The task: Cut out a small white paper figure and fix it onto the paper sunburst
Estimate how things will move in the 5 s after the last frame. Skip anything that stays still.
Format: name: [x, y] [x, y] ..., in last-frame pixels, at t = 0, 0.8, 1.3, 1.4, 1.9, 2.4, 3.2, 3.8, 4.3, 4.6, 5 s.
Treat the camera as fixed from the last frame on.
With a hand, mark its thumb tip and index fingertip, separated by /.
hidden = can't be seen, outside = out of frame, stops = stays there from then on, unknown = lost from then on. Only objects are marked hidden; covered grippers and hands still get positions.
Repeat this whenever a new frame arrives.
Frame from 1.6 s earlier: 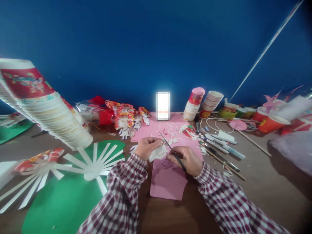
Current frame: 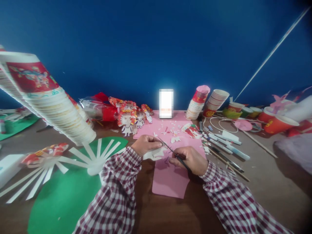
black-handled scissors: [175, 154] [175, 155] [175, 155] [175, 155] [175, 156] [174, 158] [175, 158] [180, 146] [177, 152] stops
left hand: [163, 145]/[163, 145] [163, 147]/[163, 147] [164, 148]/[165, 148] [164, 148]/[165, 148] [164, 149]/[165, 149] [162, 151]/[163, 151] [162, 152]/[163, 151] [166, 148]/[165, 145] [169, 145]/[166, 145] stops
right hand: [170, 163]/[176, 164] [170, 165]/[174, 165] [170, 164]/[173, 165] [170, 164]/[174, 165] [170, 165]/[174, 166] [171, 167]/[175, 167] [171, 167]/[174, 168] [175, 151]/[177, 146] [172, 159]/[170, 155] [172, 160]/[170, 157] [171, 161]/[171, 158]

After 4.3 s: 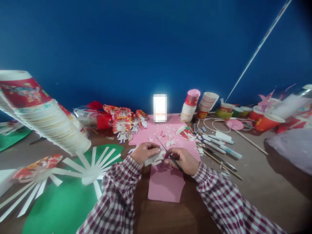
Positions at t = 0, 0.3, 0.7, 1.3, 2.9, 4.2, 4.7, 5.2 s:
black-handled scissors: [171, 156] [170, 156] [171, 156] [170, 157] [191, 138] hidden [188, 145] [188, 145]
small white paper figure: [154, 158] [154, 158] [154, 159] [154, 159] [153, 147] [145, 168] [141, 177] outside
left hand: [163, 150]/[161, 149] [162, 149]/[161, 149] [162, 150]/[161, 150] [162, 150]/[162, 150] [149, 155]/[155, 135] [138, 156]/[157, 142] [133, 162]/[160, 148] outside/[100, 188]
right hand: [165, 164]/[165, 159] [165, 165]/[164, 161] [165, 165]/[166, 162] [165, 165]/[168, 164] [190, 149]/[194, 142] unknown

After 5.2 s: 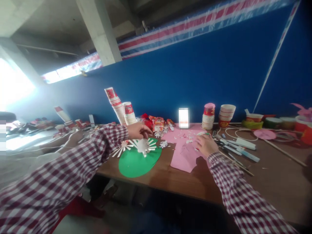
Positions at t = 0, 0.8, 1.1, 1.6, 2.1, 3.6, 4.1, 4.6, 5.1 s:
small white paper figure: [143, 146] [159, 183] [180, 180] [182, 171] [187, 144] [177, 143] [179, 143] stops
left hand: [141, 138]/[153, 134] [155, 170]/[168, 167] [177, 167]/[189, 164] [168, 160]/[174, 153] [138, 149]/[137, 148] [173, 139]/[172, 138] [177, 142]/[176, 140] [179, 141]/[178, 140] [179, 144]/[178, 142]
right hand: [196, 141]/[195, 138] [182, 176]/[179, 162] [186, 177]/[187, 164] [187, 169]/[185, 154] [191, 142]/[188, 134] [180, 142]/[179, 139] [180, 144]/[180, 139] stops

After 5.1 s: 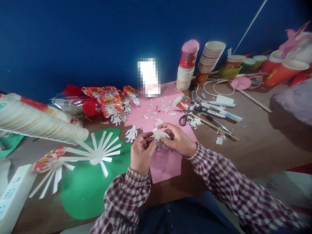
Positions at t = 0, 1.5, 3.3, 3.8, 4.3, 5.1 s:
small white paper figure: [160, 136] [160, 148] [176, 120] stops
plain white paper sunburst: [96, 157] [96, 157] [96, 157] [96, 157] [96, 157] [96, 150]
left hand: [157, 140]/[153, 133] [159, 151]/[153, 140] unknown
right hand: [162, 140]/[158, 128] [161, 150]/[156, 137] [180, 129]/[183, 118] [180, 126]/[183, 124] [182, 120]/[184, 119] [152, 195]/[149, 194]

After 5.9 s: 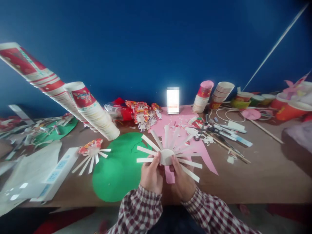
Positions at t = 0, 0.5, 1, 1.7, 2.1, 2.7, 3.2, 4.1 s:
plain white paper sunburst: [167, 157] [168, 160] [165, 163] [171, 164] [172, 163] [176, 153] [180, 154] [180, 154]
left hand: [161, 153]/[159, 157] [161, 155]/[162, 154] [163, 160]/[162, 157] [164, 161]/[162, 156] [163, 162]/[161, 158] [175, 172]/[175, 165] [178, 169]/[186, 163] unknown
right hand: [174, 157]/[169, 161] [176, 156]/[170, 158] [174, 159]/[166, 155] [171, 170]/[171, 159] unknown

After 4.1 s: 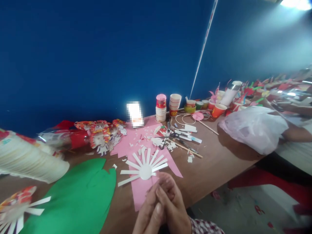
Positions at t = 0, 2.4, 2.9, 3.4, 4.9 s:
small round pink piece: [198, 116] [198, 116] [196, 115] [191, 121] [140, 205]
right hand: [160, 187]/[157, 175] [183, 142]/[181, 138] [194, 117]/[201, 113] [195, 121]/[194, 120] [146, 201]/[143, 197]

